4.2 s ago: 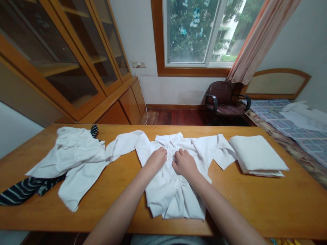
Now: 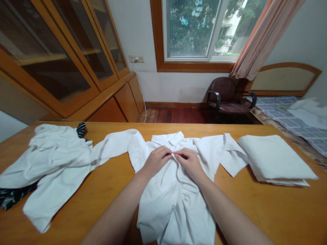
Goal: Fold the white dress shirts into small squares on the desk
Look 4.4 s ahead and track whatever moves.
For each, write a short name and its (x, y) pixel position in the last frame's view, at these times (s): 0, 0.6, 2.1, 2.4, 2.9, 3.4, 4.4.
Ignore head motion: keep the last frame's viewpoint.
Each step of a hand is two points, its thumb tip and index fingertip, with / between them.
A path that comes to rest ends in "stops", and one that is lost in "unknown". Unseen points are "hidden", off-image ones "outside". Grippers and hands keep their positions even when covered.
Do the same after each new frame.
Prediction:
left hand: (172, 156)/(172, 156) (172, 156)/(171, 157) (172, 158)/(170, 162) stops

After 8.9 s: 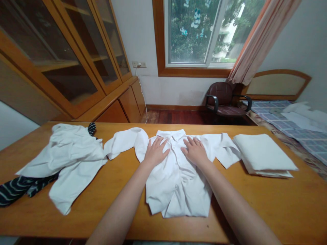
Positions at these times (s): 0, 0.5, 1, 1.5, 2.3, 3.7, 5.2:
white collared dress shirt: (177, 167) (168, 162) (164, 162) (170, 157) (179, 151) (174, 149) (171, 155)
left hand: (168, 150)/(167, 140) (157, 147)/(158, 138) (154, 146)/(157, 139) (147, 146)/(151, 142) (142, 160)/(143, 161) (140, 162)/(139, 168) (139, 153)/(146, 149)
right hand: (183, 148)/(184, 140) (212, 147)/(212, 142) (195, 163)/(190, 155) (190, 158)/(186, 151) (197, 161)/(198, 164) (206, 150)/(200, 152) (195, 174)/(187, 170)

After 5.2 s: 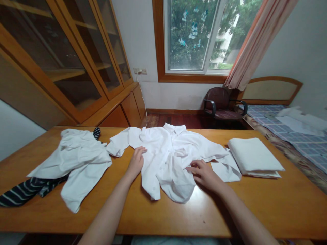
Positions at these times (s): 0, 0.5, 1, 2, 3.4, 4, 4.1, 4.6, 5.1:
white collared dress shirt: (171, 157) (172, 157) (173, 156) (172, 167) (173, 169) (171, 169) (171, 169) stops
left hand: (142, 156)/(147, 152) (149, 178)/(152, 169) (153, 165)/(151, 157) (140, 183)/(144, 183) (162, 172)/(164, 175) (166, 150)/(169, 150) (164, 150)/(167, 150) (165, 152)/(168, 151) (168, 156)/(170, 155)
right hand: (193, 175)/(186, 171) (195, 160)/(191, 160) (199, 155)/(200, 156) (186, 167)/(187, 170) (184, 164)/(183, 167) (175, 161)/(177, 158) (175, 159)/(176, 157) (175, 155)/(174, 153) (179, 150)/(177, 151)

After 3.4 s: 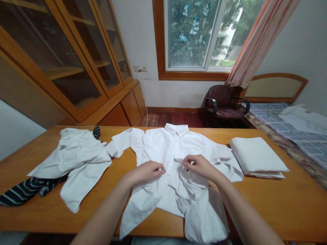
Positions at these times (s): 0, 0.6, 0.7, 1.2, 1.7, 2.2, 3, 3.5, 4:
left hand: (163, 173)/(165, 175) (166, 149)/(170, 150) (164, 149)/(168, 149) (166, 151)/(168, 150) (169, 156)/(171, 155) (169, 154)/(170, 154) (169, 153)/(170, 154) (171, 152)/(172, 153) (171, 151)/(173, 151)
right hand: (185, 164)/(183, 167) (176, 161)/(177, 158) (176, 159)/(177, 157) (176, 154)/(175, 153) (179, 150)/(178, 150) (177, 151)/(176, 152) (178, 151)/(175, 151) (178, 149)/(177, 150) (175, 150)/(173, 153)

